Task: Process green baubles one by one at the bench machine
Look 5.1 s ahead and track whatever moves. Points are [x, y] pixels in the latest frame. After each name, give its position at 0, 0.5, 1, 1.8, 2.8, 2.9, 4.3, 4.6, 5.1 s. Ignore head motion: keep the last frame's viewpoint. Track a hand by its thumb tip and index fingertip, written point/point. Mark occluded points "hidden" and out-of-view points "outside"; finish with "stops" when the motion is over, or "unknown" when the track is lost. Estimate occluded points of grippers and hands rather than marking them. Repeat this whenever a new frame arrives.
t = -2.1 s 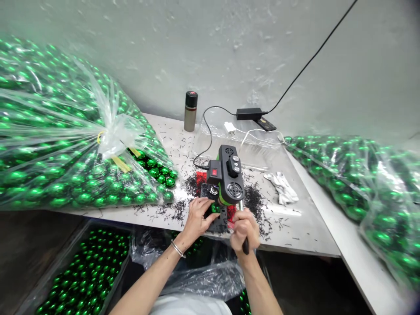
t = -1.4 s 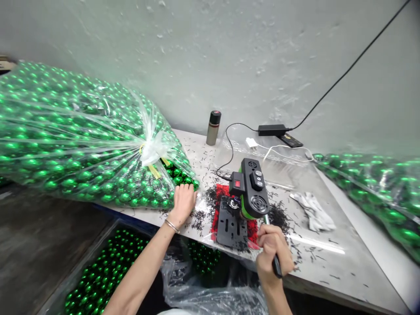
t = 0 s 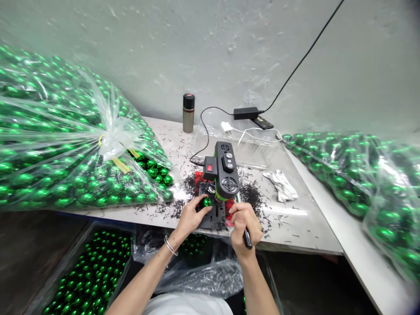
black machine lever handle: [245, 233] [244, 233] [240, 235] hidden [247, 229] [247, 230] [237, 235] [233, 233] [248, 230]
shiny green bauble: hidden hidden hidden hidden [174, 178] [175, 178] [214, 207] [215, 206] [204, 235]
left hand: [210, 206]/[209, 196] [214, 208]/[213, 199] [215, 210]/[215, 201] [216, 210]/[215, 200] [178, 180]/[176, 177] [180, 179]/[177, 175] [216, 210]/[215, 201] [217, 209]/[216, 200] [195, 215]/[194, 199]

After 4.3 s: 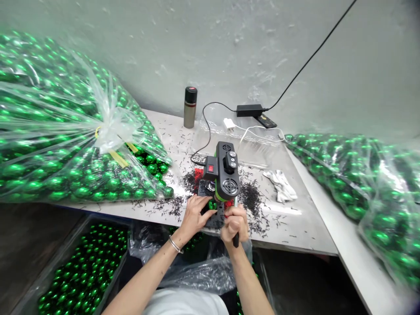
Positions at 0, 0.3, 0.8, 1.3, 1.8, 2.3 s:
black machine lever handle: [236, 234] [232, 232] [250, 228] [247, 230] [248, 229] [260, 214]
shiny green bauble: [213, 205] [213, 204] [202, 233] hidden hidden hidden
shiny green bauble: [168, 192] [168, 192] [168, 192] [166, 192] [175, 186] [182, 201]
left hand: [215, 208]/[214, 199] [215, 208]/[214, 199] [193, 213]/[193, 196] [168, 195]/[171, 190] [178, 193]/[175, 182] [187, 207]/[184, 195]
right hand: [234, 221]/[224, 223] [230, 221]/[224, 225] [244, 210]/[233, 223] [241, 213]/[231, 224] [241, 213]/[231, 224] [237, 214]/[255, 203]

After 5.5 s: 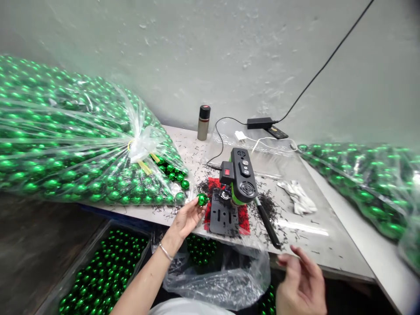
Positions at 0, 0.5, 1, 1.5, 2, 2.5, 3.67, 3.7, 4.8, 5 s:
black machine lever handle: [269, 227] [265, 227] [266, 228] [256, 244] [245, 239] [268, 237] [265, 240] stops
shiny green bauble: [203, 199] [222, 210] [226, 213] [226, 213] [227, 212] [216, 230] hidden hidden hidden hidden
shiny green bauble: [185, 185] [185, 185] [185, 185] [185, 185] [185, 185] [185, 185] [215, 210] [216, 211] [226, 211] [228, 211]
left hand: [201, 198]/[202, 198] [223, 214]/[221, 205] [228, 216]/[226, 208] [228, 218]/[226, 208] [229, 218]/[227, 209] [222, 243]/[218, 221] [219, 210]/[217, 205] [220, 212]/[219, 206] [227, 215]/[225, 205] [229, 214]/[228, 206]
right hand: [288, 255]/[295, 248] [267, 248]/[270, 239] [267, 243]/[275, 231] [251, 230]/[243, 235] [242, 233]/[236, 237] [260, 219]/[253, 234] [256, 222]/[250, 235] stops

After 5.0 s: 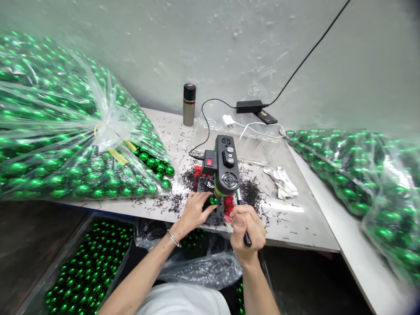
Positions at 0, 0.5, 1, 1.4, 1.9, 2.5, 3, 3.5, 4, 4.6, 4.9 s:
black machine lever handle: [245, 232] [244, 232] [244, 232] [243, 234] [234, 231] [255, 223] [248, 228] [251, 227] [254, 225] [249, 228] [235, 231]
shiny green bauble: [213, 200] [213, 202] [211, 202] [212, 202] [212, 202] [206, 209] hidden hidden hidden hidden hidden
shiny green bauble: [169, 171] [169, 171] [169, 171] [169, 171] [169, 171] [169, 171] [172, 170] [184, 184] [208, 199] [212, 202] [212, 201]
left hand: [214, 203]/[213, 195] [215, 205]/[214, 195] [211, 206]/[211, 196] [213, 206]/[213, 197] [214, 206]/[213, 196] [211, 218]/[208, 201] [173, 173]/[175, 172] [186, 182]/[187, 176] [211, 201]/[208, 194] [212, 206]/[212, 196] [212, 206]/[213, 196]
right hand: [236, 216]/[229, 226] [236, 216]/[229, 225] [236, 216]/[230, 226] [236, 217]/[229, 228] [233, 225]/[225, 228] [244, 205]/[241, 226] [241, 211]/[233, 227] [243, 208]/[237, 226] [245, 204]/[239, 223] [241, 212]/[234, 228] [232, 224]/[224, 228]

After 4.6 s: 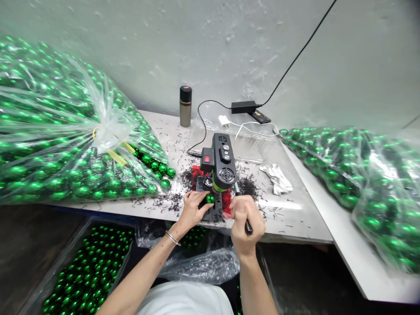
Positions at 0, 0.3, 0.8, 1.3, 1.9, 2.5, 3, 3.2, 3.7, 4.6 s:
black machine lever handle: [245, 220] [233, 225] [229, 224] [247, 219] [244, 221] [243, 221] [238, 225] [233, 226] [234, 227] [245, 221]
shiny green bauble: [210, 199] [210, 199] [210, 199] [199, 239] hidden hidden hidden hidden hidden hidden
shiny green bauble: [171, 172] [171, 172] [171, 172] [171, 172] [176, 176] [207, 199] stops
left hand: [210, 204]/[210, 194] [211, 204]/[211, 194] [211, 203]/[211, 194] [203, 219]/[197, 197] [183, 177]/[181, 172] [209, 201]/[209, 193] stops
right hand: [238, 205]/[231, 221] [230, 218]/[223, 223] [227, 219]/[221, 223] [243, 199]/[235, 217] [237, 205]/[232, 220] [236, 204]/[229, 217] [233, 211]/[226, 222] [231, 216]/[223, 223] [231, 219]/[224, 225] [239, 204]/[230, 218]

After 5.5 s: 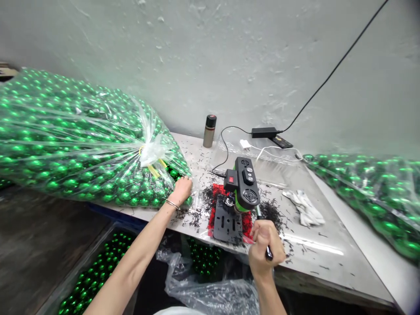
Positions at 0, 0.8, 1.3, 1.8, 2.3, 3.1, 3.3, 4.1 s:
black machine lever handle: [266, 245] [273, 241] [267, 247] [255, 251] [273, 241] [267, 247] stops
shiny green bauble: hidden [222, 214] [229, 219] [230, 220] [227, 225] hidden hidden hidden
shiny green bauble: hidden hidden hidden hidden hidden [194, 186] [202, 195] [230, 220]
left hand: [187, 186]/[192, 184] [225, 216]/[223, 209] [232, 224]/[230, 214] [232, 224]/[230, 215] [230, 235]/[229, 220] [198, 188]/[196, 181] [202, 192]/[203, 189] [232, 223]/[230, 214]
right hand: [261, 227]/[255, 244] [264, 222]/[257, 235] [260, 230]/[253, 244] [255, 244]/[244, 245] [264, 225]/[258, 238] [259, 229]/[253, 244] stops

